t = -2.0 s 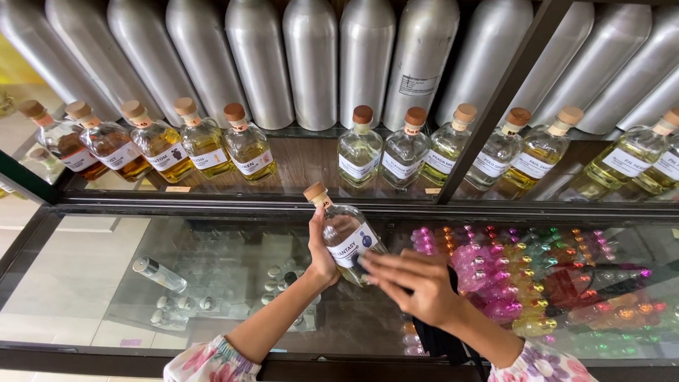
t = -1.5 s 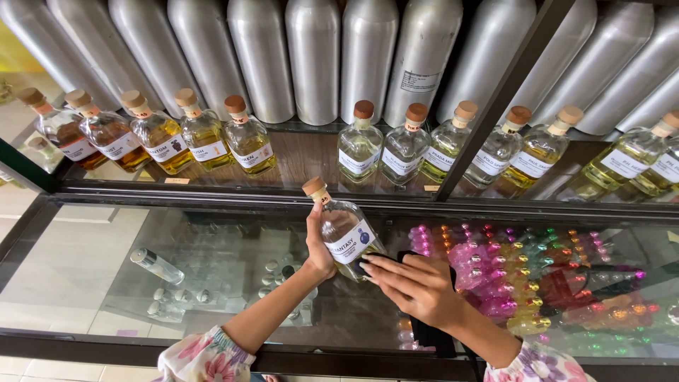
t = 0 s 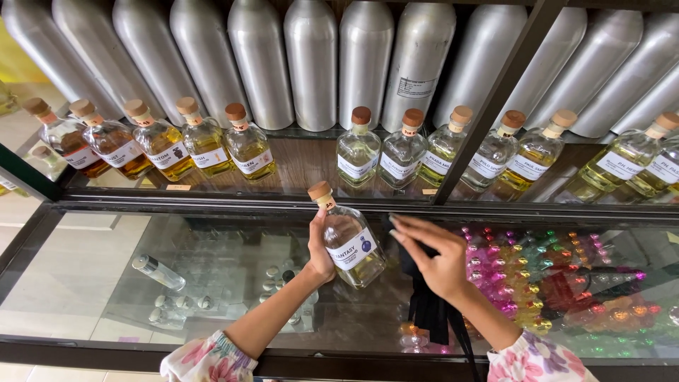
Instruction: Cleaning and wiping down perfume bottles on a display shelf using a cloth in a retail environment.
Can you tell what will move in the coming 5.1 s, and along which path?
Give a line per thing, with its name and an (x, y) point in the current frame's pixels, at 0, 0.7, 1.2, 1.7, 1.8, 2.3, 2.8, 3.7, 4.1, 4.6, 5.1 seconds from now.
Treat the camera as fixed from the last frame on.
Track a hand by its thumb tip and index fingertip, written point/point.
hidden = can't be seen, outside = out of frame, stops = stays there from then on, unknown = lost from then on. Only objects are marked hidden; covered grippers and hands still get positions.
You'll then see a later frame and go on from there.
black cloth: (429, 295) (425, 285) (413, 283) (404, 281) (410, 281) (422, 285) (417, 277) (409, 269) (409, 270) (406, 270) (408, 275)
left hand: (320, 208)/(357, 222) (316, 205)/(353, 215) (314, 208)/(349, 220) (314, 207)/(346, 218) (314, 207)/(350, 219) (315, 198)/(352, 210) (318, 199)/(354, 215) (323, 200)/(353, 207) (326, 201)/(354, 214) (321, 198)/(359, 215) (330, 203)/(359, 220)
right hand: (395, 237)/(391, 228) (385, 250)/(383, 238) (374, 264)/(375, 251) (365, 278)/(360, 265) (374, 263)/(374, 251) (387, 258)/(377, 254) (388, 252)/(378, 245) (369, 254)/(362, 244) (370, 254)/(360, 245) (363, 257)/(355, 251) (368, 260)/(362, 250)

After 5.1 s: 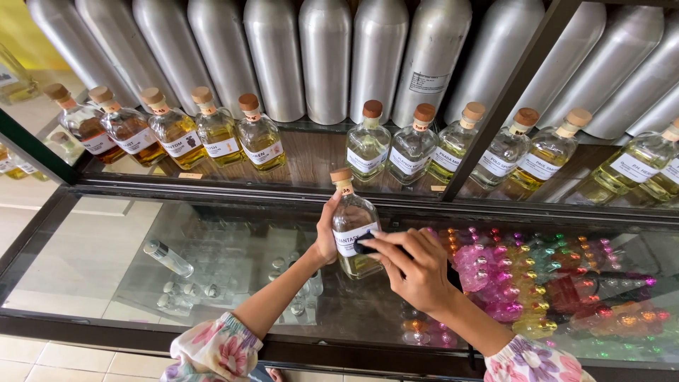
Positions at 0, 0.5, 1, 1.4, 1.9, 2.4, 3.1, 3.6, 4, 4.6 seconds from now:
left hand: (338, 193)/(366, 211) (331, 190)/(363, 198) (331, 189)/(360, 199) (333, 192)/(358, 199) (334, 191)/(358, 192) (330, 190)/(355, 196) (330, 191)/(359, 206) (329, 192)/(357, 196) (327, 191)/(362, 214) (325, 192)/(361, 210)
right hand: (374, 249)/(368, 239) (379, 251)/(375, 239) (375, 270)/(369, 260) (374, 268)/(369, 257) (380, 271)/(373, 260) (390, 261)/(382, 248) (375, 257)/(375, 244) (382, 253)/(382, 241) (371, 261)/(371, 248) (387, 240)/(390, 234)

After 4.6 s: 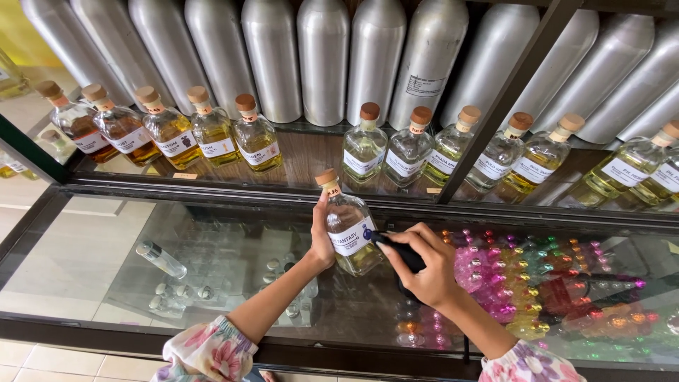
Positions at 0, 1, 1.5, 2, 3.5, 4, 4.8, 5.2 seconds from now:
black cloth: (410, 259) (408, 259) (408, 260) (412, 254) (424, 273) (422, 274) (411, 267) (409, 259)
left hand: (322, 195)/(358, 214) (318, 203)/(324, 183) (318, 197)/(351, 205) (316, 190)/(354, 203) (319, 200)/(347, 203) (313, 197)/(348, 201) (316, 192)/(356, 203) (318, 190)/(359, 202)
right hand: (385, 244)/(387, 238) (383, 244)/(390, 237) (387, 245)/(389, 245) (388, 235)/(390, 236) (363, 277)/(369, 269) (366, 271)/(366, 267) (376, 254)/(378, 250) (384, 248)/(387, 243)

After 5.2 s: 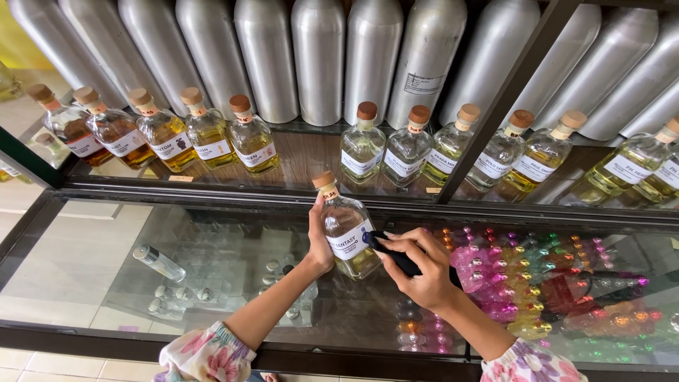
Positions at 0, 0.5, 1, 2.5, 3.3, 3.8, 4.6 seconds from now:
black cloth: (408, 263) (407, 264) (407, 265) (407, 265) (411, 280) (407, 274) (406, 276)
right hand: (383, 252)/(385, 247) (379, 254)/(383, 250) (380, 254)/(381, 250) (377, 255)/(381, 250) (366, 280)/(369, 270) (378, 264)/(385, 260) (380, 272)/(381, 261)

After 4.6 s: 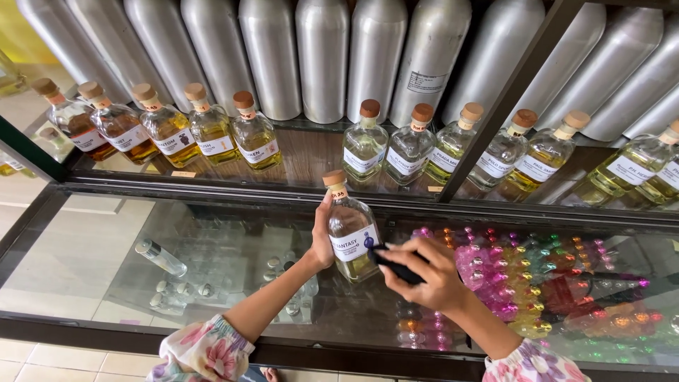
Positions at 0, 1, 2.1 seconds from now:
left hand: (327, 195)/(360, 209) (325, 193)/(359, 207) (328, 195)/(351, 187)
right hand: (381, 268)/(382, 257) (366, 281)/(368, 269) (359, 272)/(359, 258)

